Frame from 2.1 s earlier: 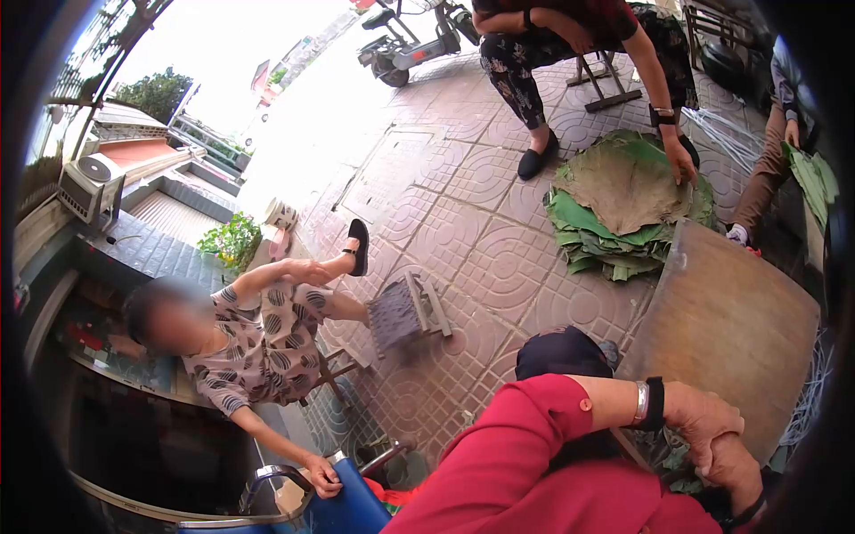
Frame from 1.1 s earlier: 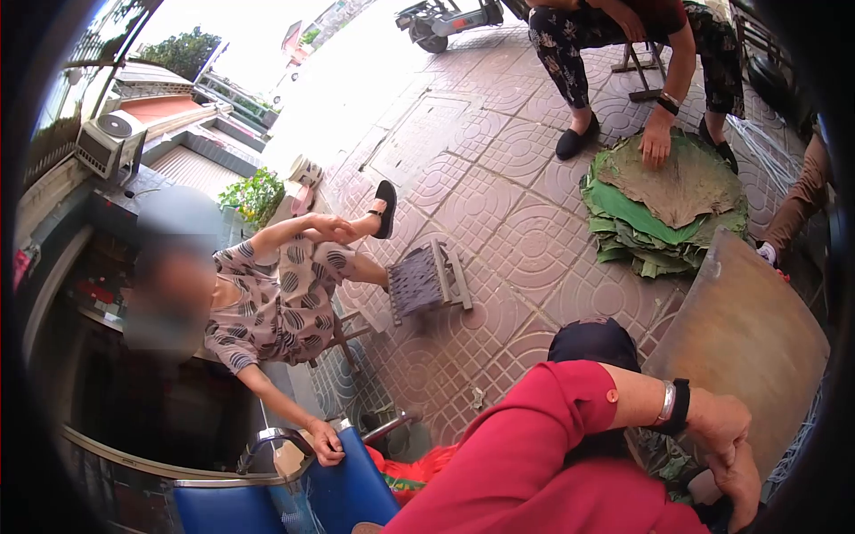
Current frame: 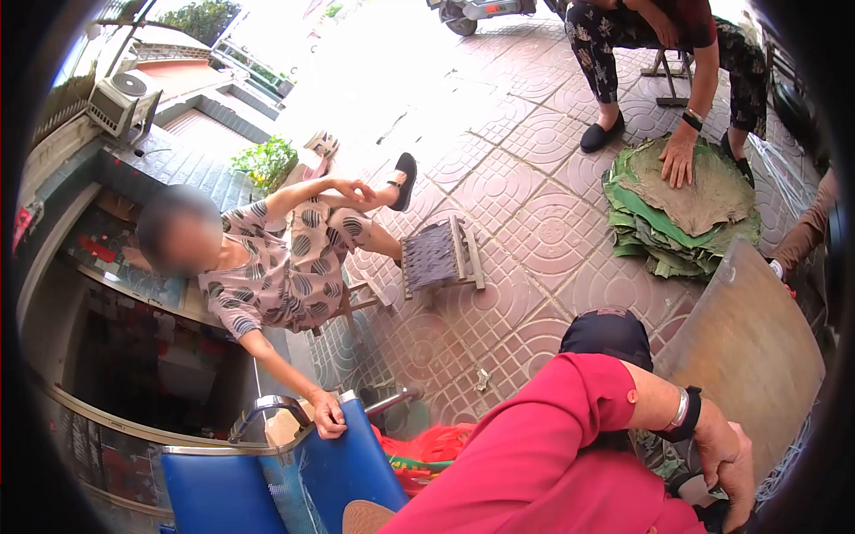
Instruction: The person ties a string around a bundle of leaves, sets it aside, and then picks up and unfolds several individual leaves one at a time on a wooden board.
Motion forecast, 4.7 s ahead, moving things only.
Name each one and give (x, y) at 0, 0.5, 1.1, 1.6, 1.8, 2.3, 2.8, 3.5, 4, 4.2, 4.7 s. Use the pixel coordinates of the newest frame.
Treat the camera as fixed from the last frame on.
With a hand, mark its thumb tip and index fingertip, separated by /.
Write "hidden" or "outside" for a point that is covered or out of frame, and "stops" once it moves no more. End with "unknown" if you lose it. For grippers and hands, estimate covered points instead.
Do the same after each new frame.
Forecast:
wooden board: (745, 358) (745, 358) (745, 358) (745, 358) (745, 358) (742, 371) (740, 378) (746, 358) stops
left hand: (705, 485)/(712, 473) (686, 501)/(700, 494) (697, 509)/(710, 511) (749, 414)/(757, 403) (753, 345)/(762, 323) (715, 296)/(706, 291) (715, 297)/(704, 289) (769, 394)/(770, 374) (741, 469)/(749, 453) (746, 463)/(754, 452) (751, 447)/(761, 452)
right hand: (719, 445)/(720, 425) (702, 487)/(714, 454) (715, 505)/(742, 467) (770, 433)/(782, 406) (785, 426)/(795, 407) (790, 434)/(784, 435) (788, 435)/(783, 437) (785, 418)/(803, 388) (748, 439)/(760, 404) (751, 437)/(759, 407) (754, 432)/(770, 402)

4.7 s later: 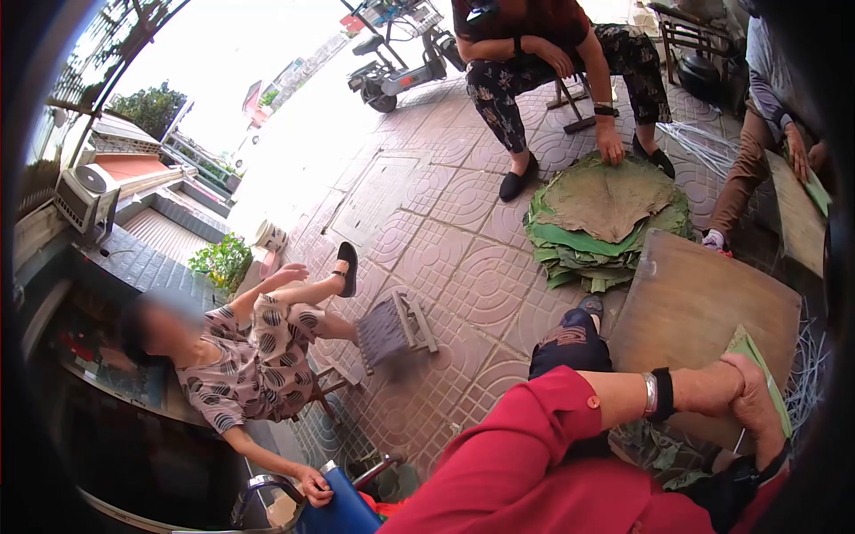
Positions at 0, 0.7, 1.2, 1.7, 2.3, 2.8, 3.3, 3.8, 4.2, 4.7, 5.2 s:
bundle of lotus leaves: (761, 374) (761, 374) (754, 390) (778, 332) (743, 285) (754, 297) (764, 299) (742, 288) (748, 304) (730, 323) (734, 340)
white string: hidden (770, 392) (752, 411) (772, 334) (750, 284) (758, 307) (770, 289) (742, 295) (741, 310) (741, 308) (754, 327)
left hand: (725, 407)/(739, 406) (712, 417)/(714, 407) (696, 403)/(702, 394) (740, 387)/(747, 337) (744, 303)/(744, 293) (752, 319)/(756, 310) (733, 291)/(733, 294) (735, 307)/(739, 289) (736, 324)/(739, 308) (736, 314)/(734, 306) (735, 332)/(743, 293)
right hand: (719, 394)/(725, 361) (706, 411)/(711, 381) (758, 393)/(771, 361) (796, 326)/(786, 314) (766, 343)/(759, 329) (736, 364)/(754, 325) (771, 359)/(768, 332) (748, 350)/(748, 328) (753, 347)/(750, 356) (755, 350)/(752, 353) (767, 346)/(767, 340)

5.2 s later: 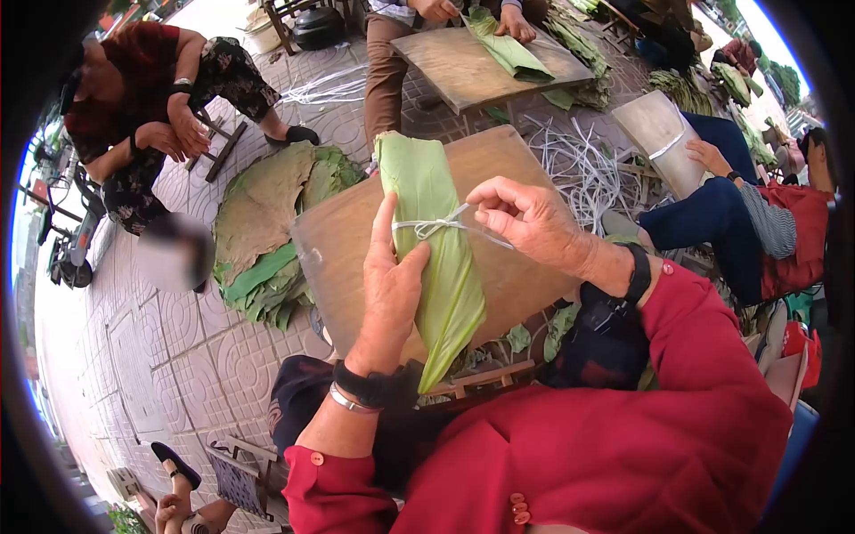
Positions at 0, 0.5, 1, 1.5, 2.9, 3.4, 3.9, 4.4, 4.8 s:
bundle of lotus leaves: (433, 251) (439, 256) (437, 262) (437, 265) (390, 243) (370, 254) (413, 245) (443, 229) (440, 229)
white string: (438, 224) (448, 233) (456, 227) (453, 246) (526, 137) (661, 131) hidden hidden hidden
dry brown lotus leaf: hidden hidden hidden hidden hidden hidden hidden (477, 293) (469, 278)
left hand: (424, 246)/(402, 201) (434, 255)/(429, 218) (429, 258)/(425, 222) (431, 258)/(428, 244) (374, 232)/(354, 193) (361, 243)/(336, 207) (399, 235)/(366, 207) (421, 230)/(418, 222) (404, 254)/(370, 237)
right hand: (480, 218)/(476, 212) (481, 218)/(483, 215) (522, 153)/(516, 164) (488, 200)/(482, 206) (548, 131)/(543, 131) (657, 129)/(663, 126) (471, 250)/(457, 237) (469, 255)/(459, 231) (495, 225)/(498, 187)

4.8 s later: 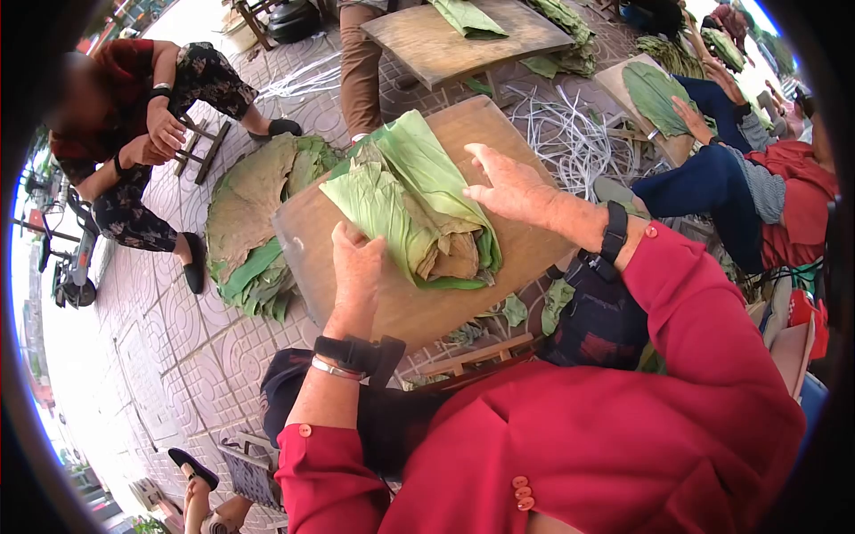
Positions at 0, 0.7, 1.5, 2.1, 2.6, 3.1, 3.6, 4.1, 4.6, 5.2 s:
bundle of lotus leaves: (417, 207) (415, 208) (400, 214) stops
dry brown lotus leaf: (450, 254) (434, 231) (401, 214) (401, 214) (396, 210) (404, 207) (410, 205) (410, 205) (410, 205) (417, 202)
left hand: (380, 235)/(347, 221) (394, 256)/(394, 234) (302, 269)/(283, 254) (377, 269)/(360, 235) (388, 242)/(377, 229) (355, 256)/(352, 252) (320, 224)/(291, 196) (391, 252)/(353, 217) stops
right hand: (470, 197)/(471, 159) (478, 199)/(469, 188) (472, 212)/(457, 190) (485, 216)/(483, 197) (445, 235)/(437, 212) (470, 217)/(486, 198) (444, 208)/(436, 174) (452, 205)/(444, 165) (458, 287)/(416, 251) (457, 282)/(419, 262)

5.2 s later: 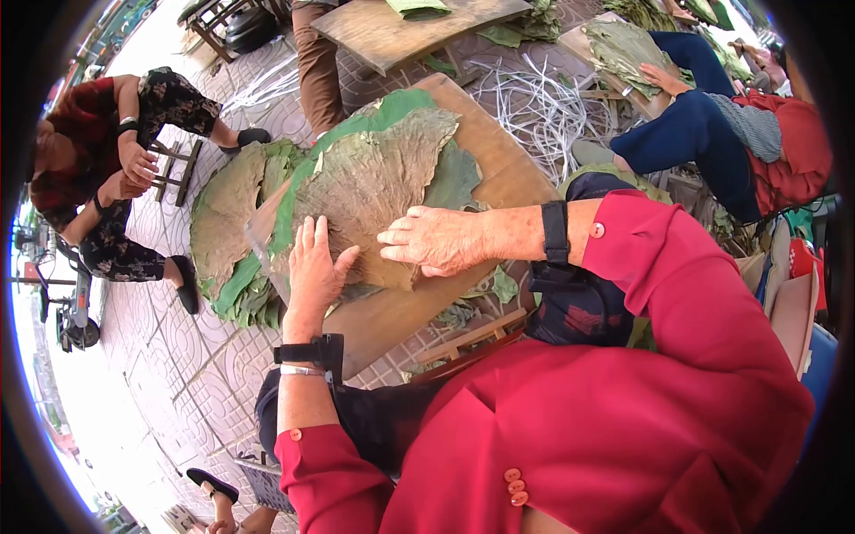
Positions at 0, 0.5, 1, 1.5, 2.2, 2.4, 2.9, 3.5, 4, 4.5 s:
dry brown lotus leaf: (374, 194) (380, 193) (616, 95) (645, 240) (634, 234) (642, 230) (643, 231) (658, 220) (658, 220) hidden
gray-green lotus leaf: (452, 178) (452, 178) (452, 178) (452, 178) (452, 178) (452, 178) (452, 178) (452, 178) (452, 178) (374, 212)
left hand: (354, 250)/(319, 217) (346, 246)/(315, 215) (340, 225)/(308, 198) (354, 232)/(324, 208) unknown
right hand: (430, 269)/(388, 253) (405, 258)/(386, 245) (671, 109)/(650, 97) (659, 244)/(657, 247) (655, 233)/(655, 236) (660, 232)/(657, 235) (661, 243)/(666, 248) (670, 205)/(675, 199) (437, 266)/(408, 242) (408, 245)/(404, 236)

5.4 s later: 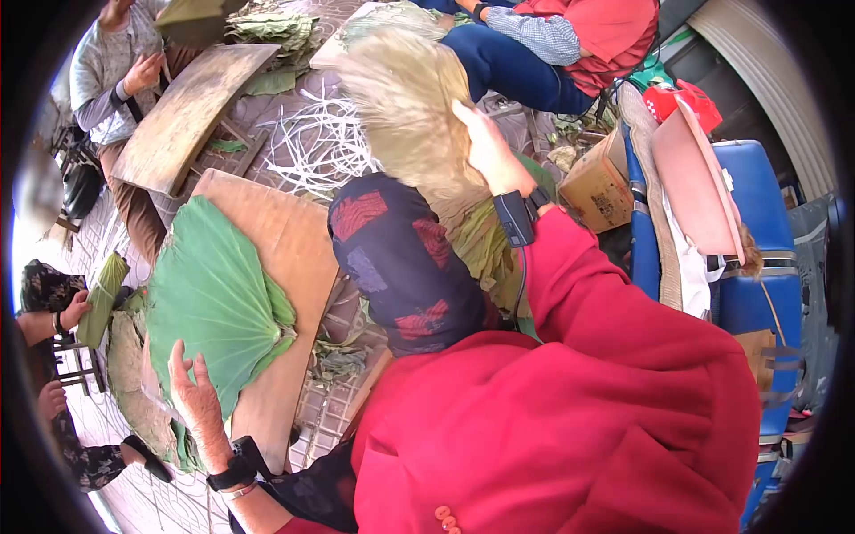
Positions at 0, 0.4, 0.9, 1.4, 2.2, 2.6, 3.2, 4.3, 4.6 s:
gray-green lotus leaf: (407, 113) (446, 192) (458, 180) (453, 178) (442, 174) (442, 174) (442, 174) hidden hidden
bright green lotus leaf: (214, 304) (214, 304) (214, 304) (214, 304) (214, 304) (204, 295) (196, 248) (442, 190) (464, 178)
left hand: (196, 359)/(178, 341) (210, 362)/(195, 345) (217, 364)/(201, 347) (251, 374)/(230, 348) (227, 357)/(228, 356) (205, 358)/(199, 351) (175, 367)/(149, 356) (212, 369)/(199, 357) (218, 372)/(201, 360)
right hand: (454, 108)/(445, 100) (477, 180)/(482, 182) (487, 188)/(499, 176) (387, 137)/(387, 120) (280, 345)/(250, 327) (234, 323)/(225, 318) (192, 228)/(190, 220) (484, 183)/(494, 181) (486, 176)/(499, 160)

